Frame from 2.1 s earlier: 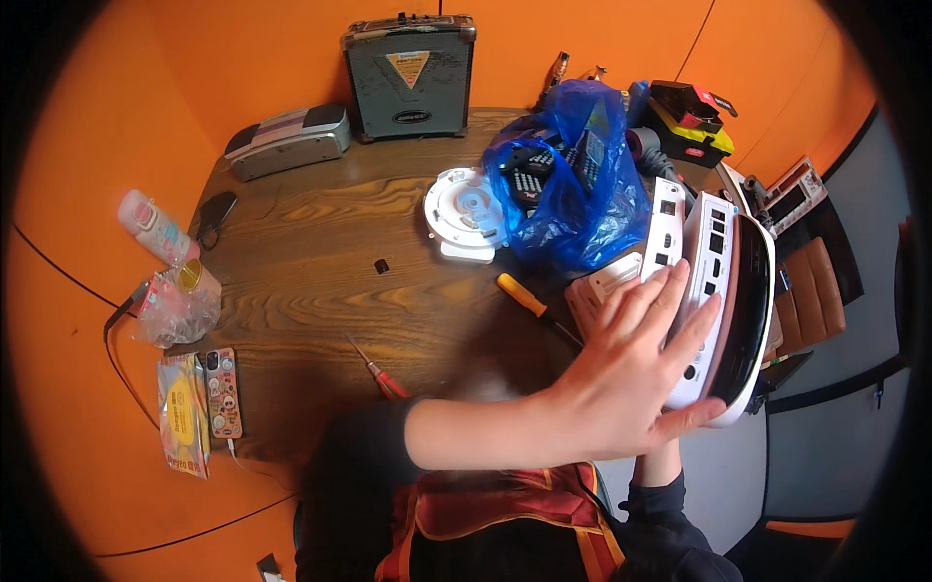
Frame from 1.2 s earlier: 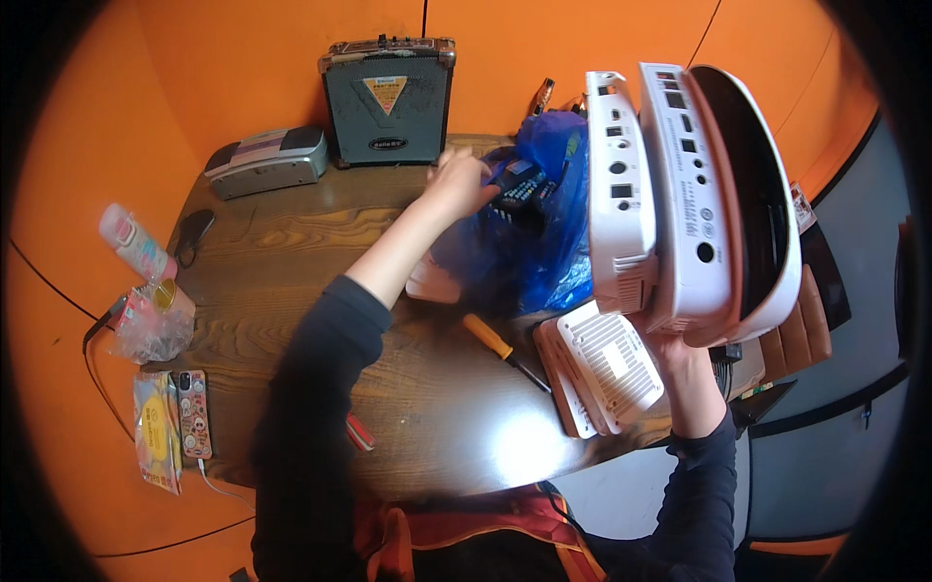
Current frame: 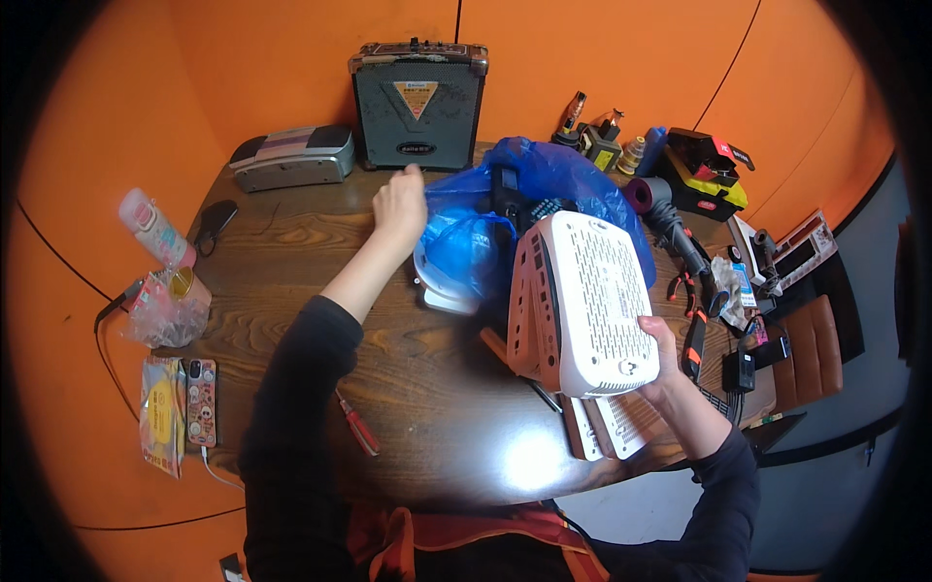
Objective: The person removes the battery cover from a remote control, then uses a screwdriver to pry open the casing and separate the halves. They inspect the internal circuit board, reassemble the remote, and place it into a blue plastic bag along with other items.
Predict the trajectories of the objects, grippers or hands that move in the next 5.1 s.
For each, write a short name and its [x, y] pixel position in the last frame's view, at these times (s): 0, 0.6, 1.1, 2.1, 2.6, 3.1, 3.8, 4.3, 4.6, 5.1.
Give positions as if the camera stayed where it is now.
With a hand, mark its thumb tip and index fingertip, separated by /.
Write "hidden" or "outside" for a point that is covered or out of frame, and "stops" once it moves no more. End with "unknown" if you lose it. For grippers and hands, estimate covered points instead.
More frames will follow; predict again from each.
blue plastic bag: [524, 211] [526, 200] [526, 200] [577, 232] [582, 245] [592, 253] [592, 253] [592, 253] [580, 294] [575, 242]
stack of three white routers: [582, 303] [607, 275] [638, 273] [586, 228] [566, 199] [550, 192] stops
stack of two white vented routers: [612, 422] [612, 422] [612, 422] [612, 422] [612, 422] [643, 400] [634, 408] [759, 306] [665, 202] [607, 381]
black remote control: [505, 189] [495, 161] [544, 194] hidden hidden hidden hidden hidden hidden hidden
left hand: [421, 178]/[419, 180] [504, 192]/[476, 163] [545, 206]/[542, 182] [477, 188]/[510, 170] [519, 266]/[501, 244] [486, 360]/[505, 315] [583, 464]/[577, 414] [549, 348]/[575, 292] [520, 339]/[550, 310] [561, 267]/[582, 240]
right hand: [642, 320]/[599, 311] [675, 287]/[628, 281] [706, 295]/[651, 285] [632, 216]/[601, 222] [619, 185]/[624, 190] [642, 400]/[631, 387] [644, 395]/[619, 393] [772, 332]/[746, 307] [644, 195]/[628, 155] [631, 229]/[619, 206]

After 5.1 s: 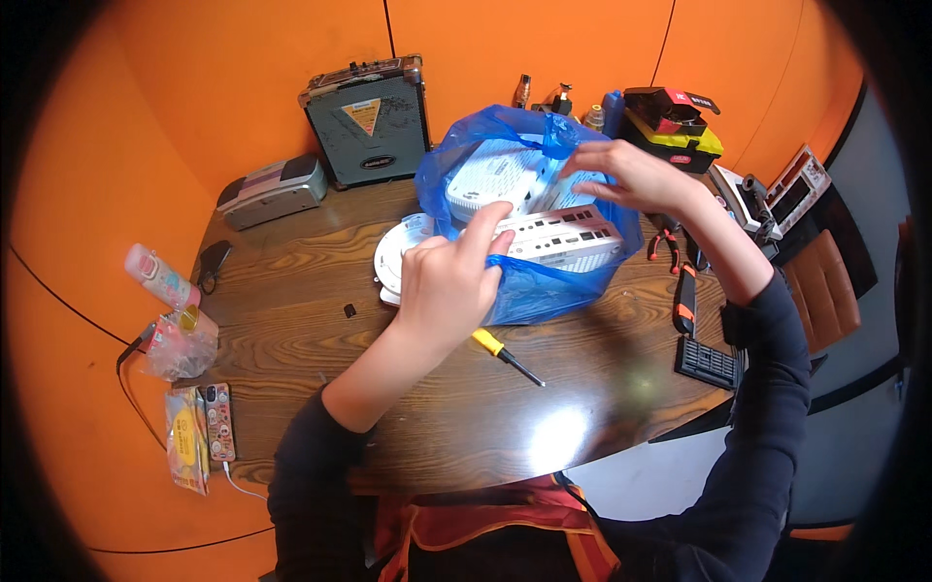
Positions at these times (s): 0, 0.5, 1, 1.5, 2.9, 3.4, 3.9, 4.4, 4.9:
blue plastic bag: [527, 218] [528, 224] [540, 256] [524, 240] [526, 238] [518, 249] [522, 248] [518, 253] [496, 265]
stack of three white routers: [510, 178] [510, 178] [510, 178] [510, 178] [510, 178] [510, 178] [510, 178] [457, 211] [478, 204]
stack of two white vented routers: [561, 240] [561, 240] [561, 240] [561, 240] [561, 240] [561, 240] [561, 240] [536, 339] [512, 326]
round white plastic device: [400, 256] [400, 256] [400, 256] [416, 262] [537, 192] [537, 225] [529, 236] [529, 236] [497, 243]
left hand: [496, 241]/[507, 211] [478, 268]/[488, 230] [504, 204]/[499, 180] [409, 307]/[380, 283] [496, 178]/[504, 186] [519, 229]/[496, 213] [516, 374]/[533, 333] [506, 399]/[523, 339] [526, 375]/[537, 367]
right hand: [578, 193]/[564, 174] [577, 117]/[577, 109] [531, 255]/[532, 235] [512, 192]/[509, 196] [493, 77]/[484, 97] [505, 111]/[483, 120] [515, 108]/[494, 112] [477, 250]/[476, 213] [509, 205]/[502, 196]

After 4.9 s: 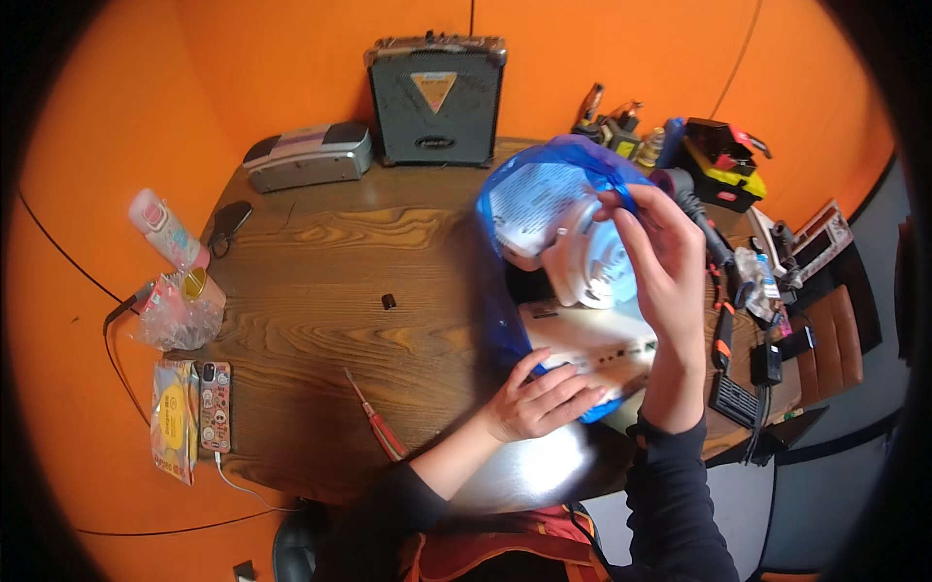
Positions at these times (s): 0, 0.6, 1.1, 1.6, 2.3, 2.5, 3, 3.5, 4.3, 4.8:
blue plastic bag: [568, 276] [578, 286] [578, 284] [584, 256] [609, 205] [592, 190] [585, 201] [586, 202] [589, 216] [593, 218]
stack of three white routers: [536, 207] [527, 225] [521, 217] [521, 217] hidden hidden hidden hidden hidden hidden
stack of two white vented routers: [590, 346] [595, 357] [591, 360] [591, 360] [626, 257] [609, 258] [594, 251] [597, 255] [606, 260] [616, 254]
left hand: [578, 397]/[595, 391] [539, 408]/[578, 391] [536, 378]/[547, 363] [566, 304]/[573, 289] [556, 407]/[571, 391] [567, 436]/[589, 424] unknown
right hand: [618, 217]/[609, 205] [635, 266]/[634, 206] [614, 317]/[599, 293] [576, 321]/[580, 309] [665, 55]/[663, 74] [660, 76]/[647, 96] [648, 103]/[628, 116] [648, 104]/[626, 116] [655, 86]/[639, 86] [639, 59]/[631, 76]

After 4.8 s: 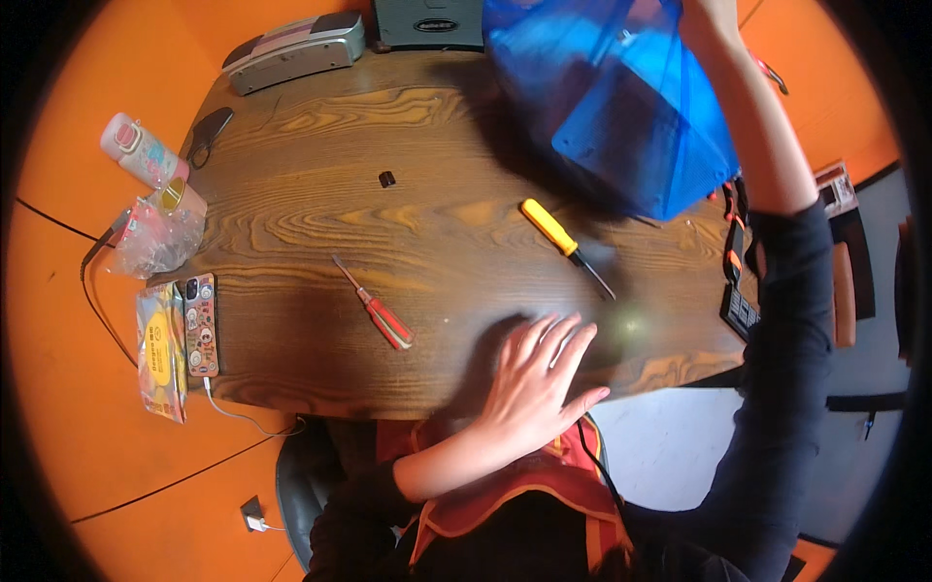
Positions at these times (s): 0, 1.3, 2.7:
blue plastic bag: [612, 102] [729, 545] [623, 379]
left hand: [602, 387]/[591, 332] [552, 378]/[580, 321] [566, 405]/[576, 339]

